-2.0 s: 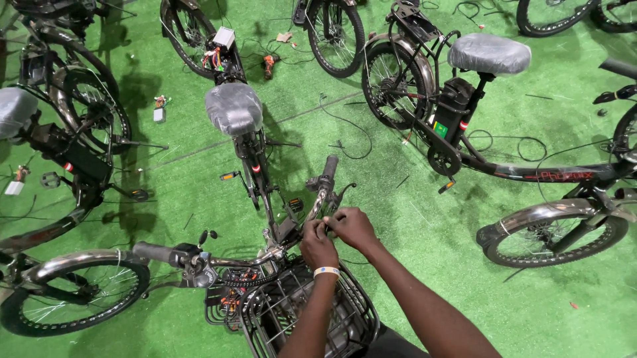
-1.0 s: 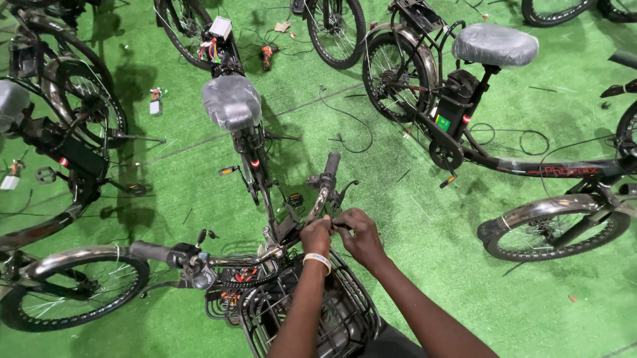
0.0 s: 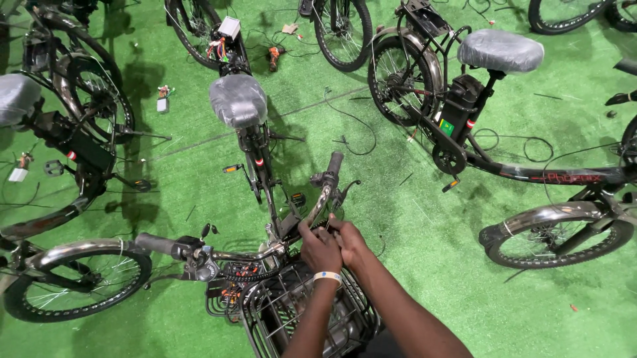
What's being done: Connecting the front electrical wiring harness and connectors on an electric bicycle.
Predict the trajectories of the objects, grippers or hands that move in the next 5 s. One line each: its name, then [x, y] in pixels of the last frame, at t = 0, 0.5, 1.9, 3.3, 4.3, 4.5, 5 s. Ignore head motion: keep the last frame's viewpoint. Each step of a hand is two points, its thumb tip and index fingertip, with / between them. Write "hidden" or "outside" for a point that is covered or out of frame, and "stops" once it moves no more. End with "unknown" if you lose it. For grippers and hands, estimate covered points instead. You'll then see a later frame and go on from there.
black spiral-wrapped cable bundle: [328, 225] [330, 223] [317, 235] [315, 226] [314, 229] [318, 226] [322, 222]
left hand: [323, 232]/[320, 230] [339, 238]/[333, 237] [312, 241]/[308, 237] [308, 232]/[313, 226] [312, 248]/[315, 242] [309, 232]/[313, 226] [316, 223]/[318, 219]
right hand: [326, 214]/[323, 223] [330, 219]/[330, 223] [320, 223]/[318, 224] [319, 229]/[319, 223] [322, 225]/[324, 220] [323, 226]/[327, 223] [324, 230]/[325, 226]

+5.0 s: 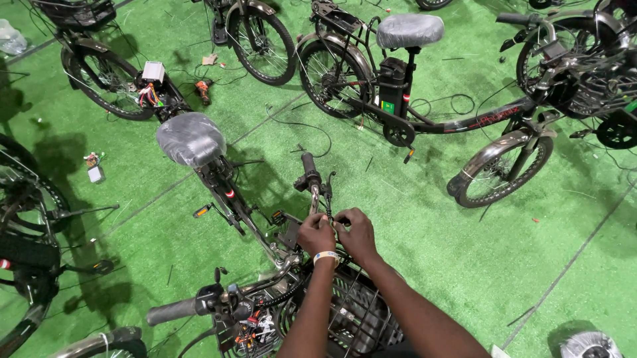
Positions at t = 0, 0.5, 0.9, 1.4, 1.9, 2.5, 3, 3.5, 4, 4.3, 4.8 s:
left hand: [324, 222]/[325, 218] [320, 232]/[318, 224] [337, 241]/[338, 232] [330, 224]/[330, 223] [321, 236]/[321, 227] [323, 231]/[321, 225] [332, 234]/[330, 233] [330, 234]/[329, 227] [324, 232]/[322, 226] [340, 242]/[334, 235] [327, 228]/[327, 224]
right hand: [336, 224]/[336, 221] [323, 215]/[317, 221] [327, 222]/[327, 224] [336, 217]/[338, 214] [328, 227]/[328, 221] [336, 217]/[333, 222] [336, 221]/[337, 221] [334, 227]/[333, 225] [331, 221]/[329, 227] [330, 225]/[331, 227] [338, 227]/[338, 225]

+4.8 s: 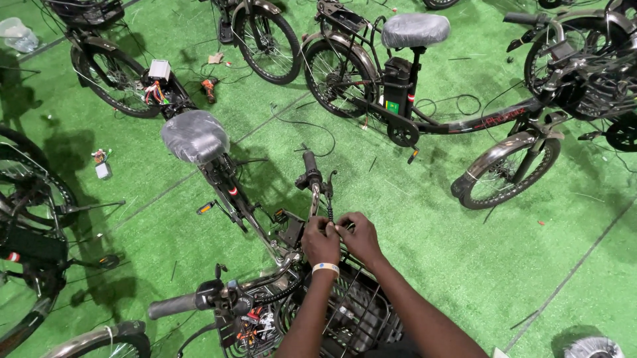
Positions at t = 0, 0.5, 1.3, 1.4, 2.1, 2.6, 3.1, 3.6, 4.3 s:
left hand: [326, 226]/[326, 222] [321, 235]/[322, 224] [327, 233]/[327, 229] [326, 230]/[327, 229] [317, 240]/[319, 231] [320, 235]/[321, 227] [327, 242]/[324, 245] [329, 232]/[327, 232] [320, 241]/[323, 233]
right hand: [337, 225]/[337, 223] [325, 222]/[325, 224] [335, 227]/[337, 224] [334, 229]/[337, 227] [323, 228]/[324, 224] [324, 230]/[323, 228] [329, 228]/[331, 234] [334, 229]/[335, 227] [322, 228]/[325, 226]

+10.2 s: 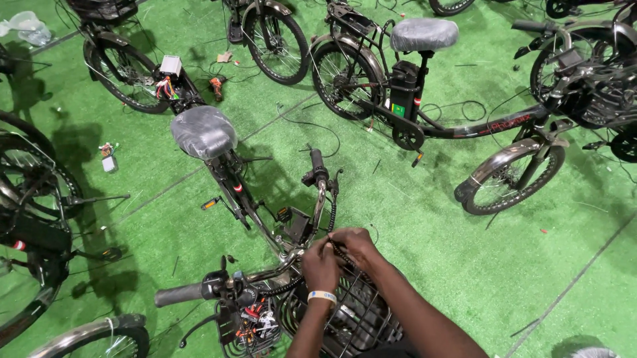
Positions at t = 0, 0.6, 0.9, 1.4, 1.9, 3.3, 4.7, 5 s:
left hand: [328, 247]/[331, 241] [329, 238]/[329, 240] [321, 245]/[322, 239] [319, 247]/[314, 238] [327, 246]/[329, 242] [324, 252]/[326, 246] [325, 256]/[331, 250] [325, 251]/[326, 246]
right hand: [333, 236]/[333, 236] [339, 239]/[339, 234] [331, 241]/[331, 234] [328, 241]/[325, 243] [341, 243]/[340, 240] [340, 245]/[340, 243] [335, 250]/[336, 247] [334, 250]/[334, 244]

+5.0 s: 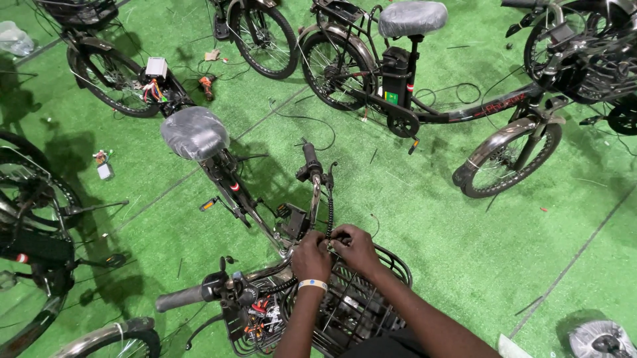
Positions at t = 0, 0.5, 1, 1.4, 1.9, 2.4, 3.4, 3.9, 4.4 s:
left hand: [323, 244]/[324, 238] [324, 245]/[327, 243] [320, 245]/[321, 241] [324, 260]/[325, 245] [324, 248]/[326, 244] [324, 245]/[320, 235] [324, 251]/[326, 245] [321, 249]/[316, 241] [332, 263]/[327, 254]

